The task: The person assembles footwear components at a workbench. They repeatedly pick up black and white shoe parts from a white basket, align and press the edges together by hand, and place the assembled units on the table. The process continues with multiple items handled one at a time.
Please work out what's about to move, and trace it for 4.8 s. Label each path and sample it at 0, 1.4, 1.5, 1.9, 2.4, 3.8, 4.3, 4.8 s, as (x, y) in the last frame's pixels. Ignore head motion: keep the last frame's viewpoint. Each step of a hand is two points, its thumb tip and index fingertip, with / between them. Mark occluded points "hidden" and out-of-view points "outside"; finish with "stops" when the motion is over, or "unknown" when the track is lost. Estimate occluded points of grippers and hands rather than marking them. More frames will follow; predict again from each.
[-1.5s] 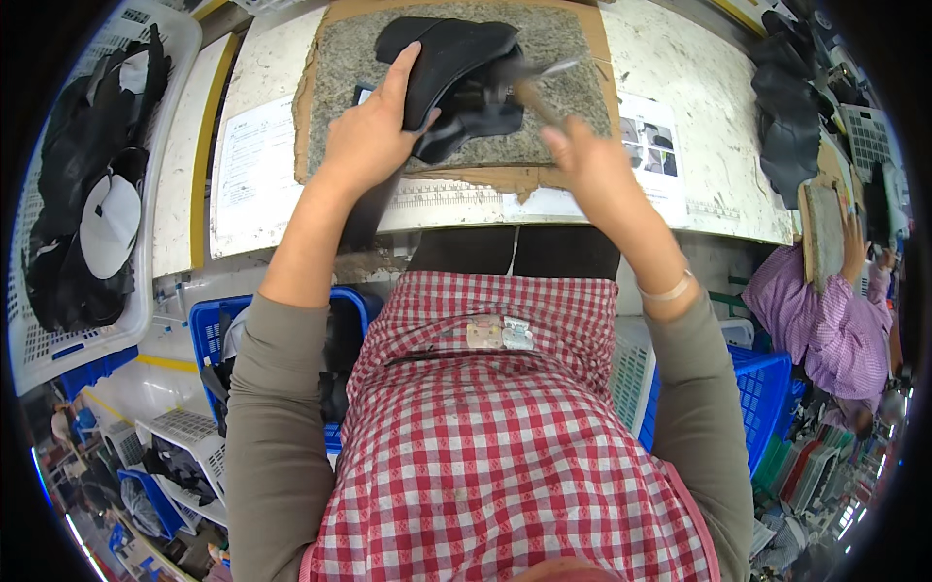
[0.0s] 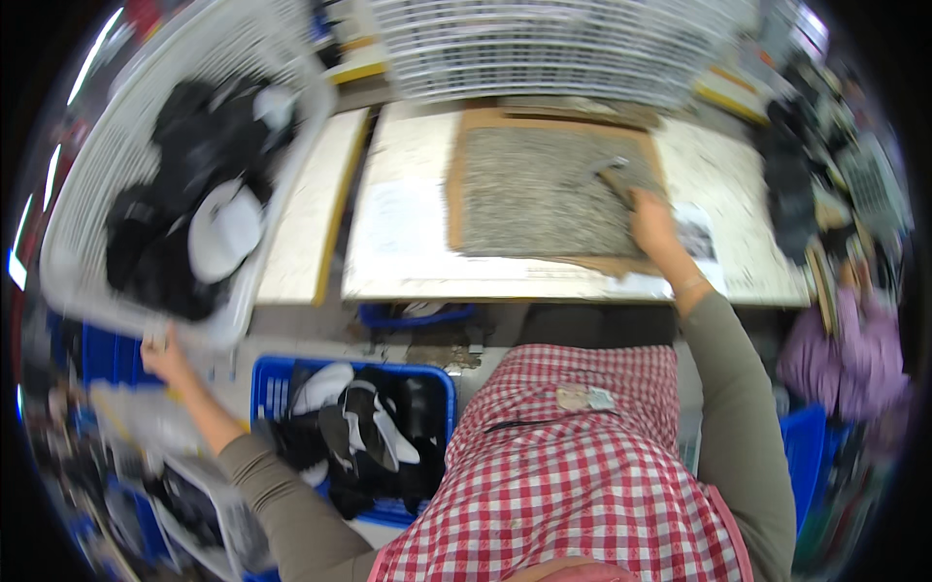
claw hammer with wooden handle: (617, 183) (702, 204) stops
silver marking pen: hidden hidden hidden (700, 275) (678, 258) (620, 213) (616, 223) (648, 231)
white plastic basket: (182, 182) (325, 241) stops
black shoe upper with white lining: hidden hidden hidden (288, 188) (504, 142) (527, 182) (529, 190) (541, 187)
left hand: (172, 320)/(156, 336) (293, 344)/(240, 336) (272, 268)/(231, 239) (240, 193)/(241, 159) (425, 141)/(434, 143) (554, 211)/(552, 195) (558, 209)/(556, 195) (512, 188)/(515, 176)
right hand: (638, 208)/(633, 187) (644, 203)/(657, 212) (648, 204)/(651, 218) (700, 258)/(678, 253) (652, 276)/(665, 238) (589, 204)/(593, 209) (576, 221)/(590, 227) (619, 221)/(624, 232)

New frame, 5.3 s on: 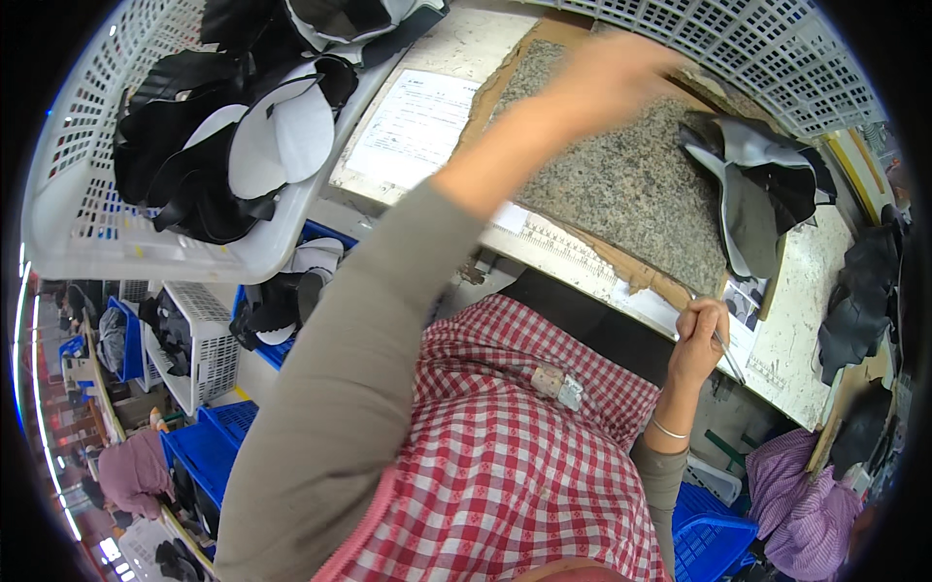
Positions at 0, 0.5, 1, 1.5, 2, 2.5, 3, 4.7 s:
claw hammer with wooden handle: (776, 276) (776, 276) (776, 276) (776, 276) (776, 276) (816, 253) (823, 301) (701, 222)
silver marking pen: (721, 343) (674, 369) (683, 389) (782, 316) hidden hidden hidden (795, 309)
black shoe upper with white lining: (284, 134) (299, 115) (545, 116) (563, 76) (520, 71) (603, 130) (624, 149) (607, 161)
left hand: (653, 95)/(670, 64) (286, 74)/(269, 71) (487, 103)/(474, 117) (566, 183)/(581, 135) (501, 74)/(505, 34) (539, 124)/(573, 75) (570, 141)/(586, 98) (665, 157)/(685, 79)
right hand: (710, 303)/(692, 306) (657, 325)/(638, 332) (666, 341)/(647, 349) (774, 305)/(775, 306) (796, 275)/(810, 277) (806, 270)/(815, 274) (823, 282)/(807, 274) (680, 240)/(701, 250)

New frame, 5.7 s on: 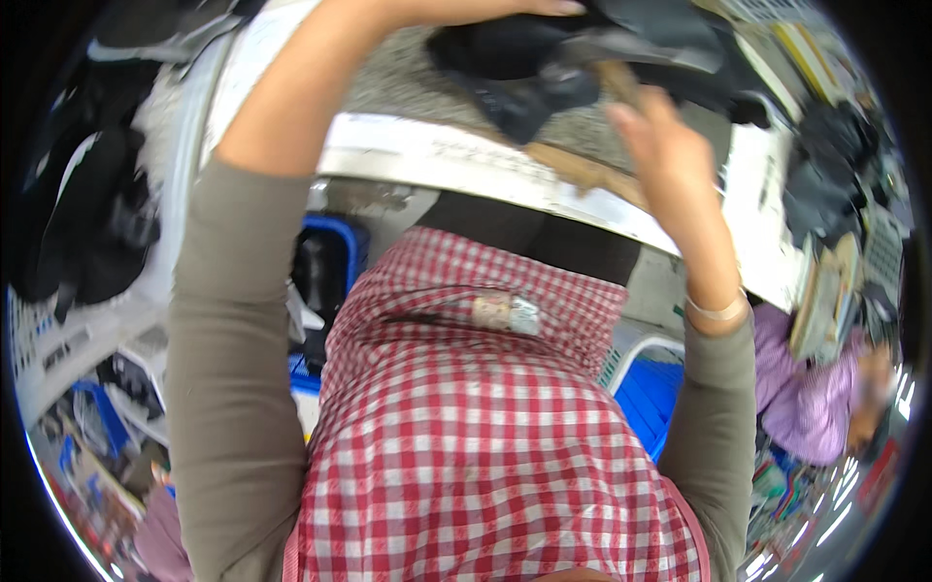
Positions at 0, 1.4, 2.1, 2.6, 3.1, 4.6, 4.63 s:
claw hammer with wooden handle: (620, 84) (761, 196) (759, 215) stops
silver marking pen: hidden hidden (785, 225) (751, 263) (629, 122) (652, 115) (655, 113)
black shoe upper with white lining: (153, 29) (153, 29) outside hidden (602, 34) outside outside
left hand: (577, 16)/(591, 12) (305, 134)/(305, 119) unknown
right hand: (612, 107)/(634, 100) (741, 195)/(749, 193) (770, 217)/(768, 220) (700, 177)/(699, 163) (551, 68)/(593, 70) (578, 80)/(595, 99) (576, 80)/(594, 100)

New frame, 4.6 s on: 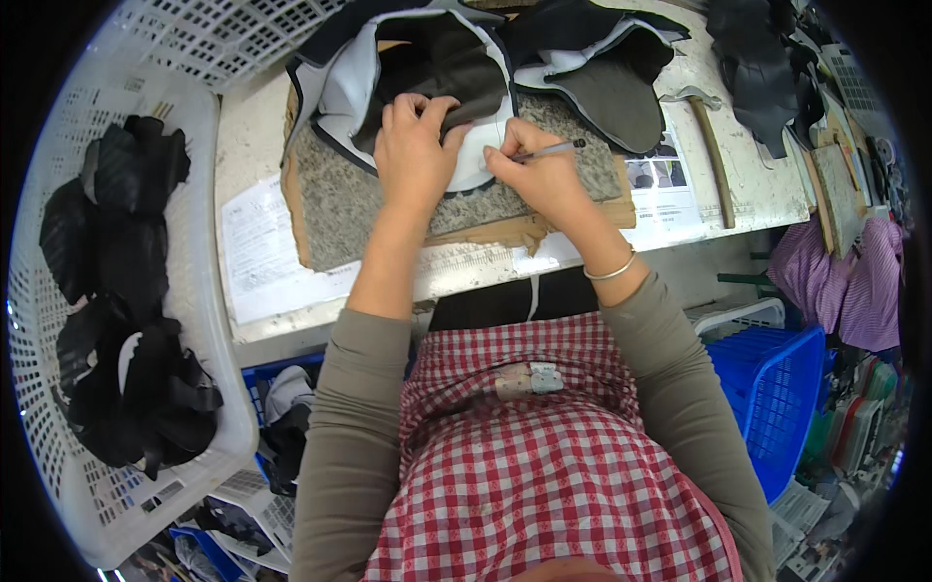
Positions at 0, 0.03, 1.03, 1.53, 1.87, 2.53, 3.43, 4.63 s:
silver marking pen: (543, 151) (543, 149) (581, 151) (585, 144) (581, 153) (501, 144) (516, 121) hidden
black shoe upper with white lining: (415, 87) (415, 84) (485, 59) stops
black shoe upper with white lining: (167, 407) (167, 407) (167, 407) (166, 394) (117, 301) (296, 186) (300, 190) outside
left hand: (463, 129)/(453, 107) (463, 129)/(453, 107) (356, 147)/(342, 109) (152, 382)/(123, 362) (65, 314)/(61, 334) (388, 194)/(390, 151) (387, 243)/(380, 202) (77, 394)/(75, 399)
right hand: (483, 150)/(509, 155) (482, 151)/(509, 156) (524, 142)/(544, 159) (524, 132)/(546, 148) (520, 143)/(541, 157) (429, 159)/(454, 162) (448, 89)/(435, 87) unknown

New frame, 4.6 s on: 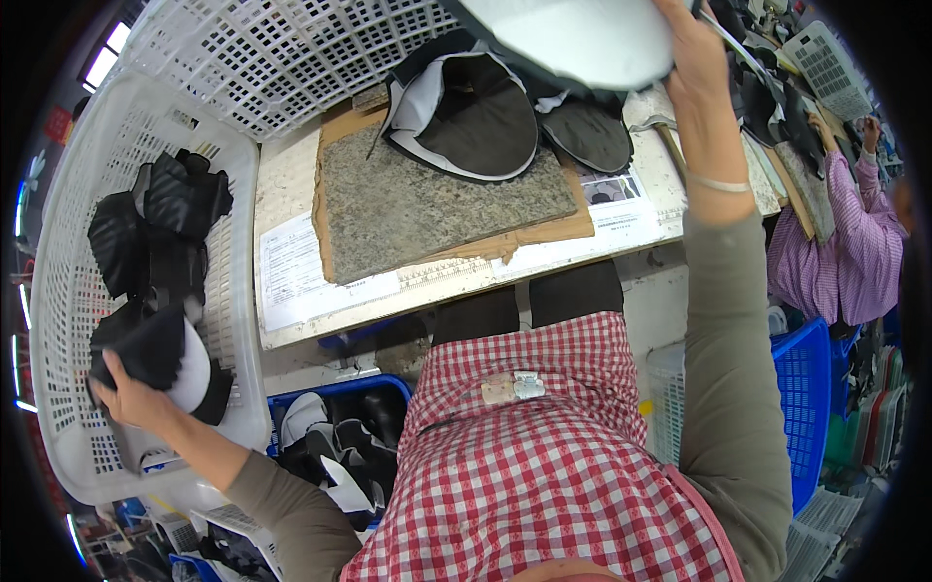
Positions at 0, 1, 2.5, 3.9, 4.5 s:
silver marking pen: hidden (434, 207) hidden (588, 212) (578, 226)
black shoe upper with white lining: (575, 36) (557, 57) (557, 57) hidden hidden
black shoe upper with white lining: (153, 356) (360, 189) (286, 105) (575, 70) (575, 70)
black shoe upper with white lining: hidden hidden hidden (156, 360) (389, 188)
left hand: (110, 352)/(105, 361) (380, 208)/(382, 189) (297, 324)/(301, 312) (149, 360)/(137, 359) (363, 250)/(392, 217)
right hand: outside (394, 218)/(414, 219) (364, 87)/(370, 94) (567, 181)/(568, 173) (541, 194)/(517, 190)

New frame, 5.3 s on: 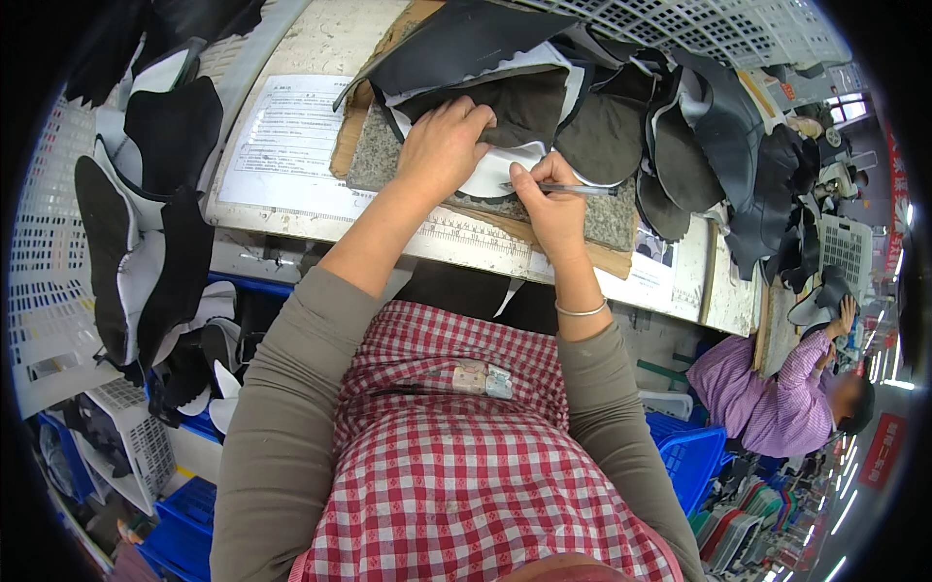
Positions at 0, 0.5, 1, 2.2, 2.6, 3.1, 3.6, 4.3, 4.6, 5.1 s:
silver marking pen: (565, 188) (559, 187) (621, 202) (488, 94) (409, 302) (472, 349) (534, 202) (567, 191) (564, 192) (603, 198)
black shoe upper with white lining: (473, 95) (479, 96) (405, 54) (405, 54) (405, 54) (405, 54) hidden hidden hidden hidden
black shoe upper with white lining: (138, 262) (138, 262) (138, 262) (304, 149) (278, 270) (327, 353) (498, 85) (480, 114) (479, 116) (492, 102)
black shoe upper with white lining: (163, 131) (163, 131) (163, 131) (163, 131) (163, 131) (260, 50) (201, 91) stops
left hand: (484, 146)/(486, 125) (478, 147)/(484, 128) (372, 230)/(363, 178) (336, 248)/(338, 237) (153, 349)/(176, 322) (218, 83)/(200, 54) (451, 190)/(482, 133) (482, 153)/(486, 131) (485, 152)/(487, 131) (524, 171)/(550, 96)
right hand: (514, 165)/(531, 183) (507, 167)/(525, 185) (605, 156)/(604, 139) (418, 104)/(452, 36) (366, 292)/(342, 285) (391, 298)/(373, 296) (483, 158)/(493, 142) (519, 170)/(534, 188) (514, 174)/(529, 190) (570, 165)/(578, 185)

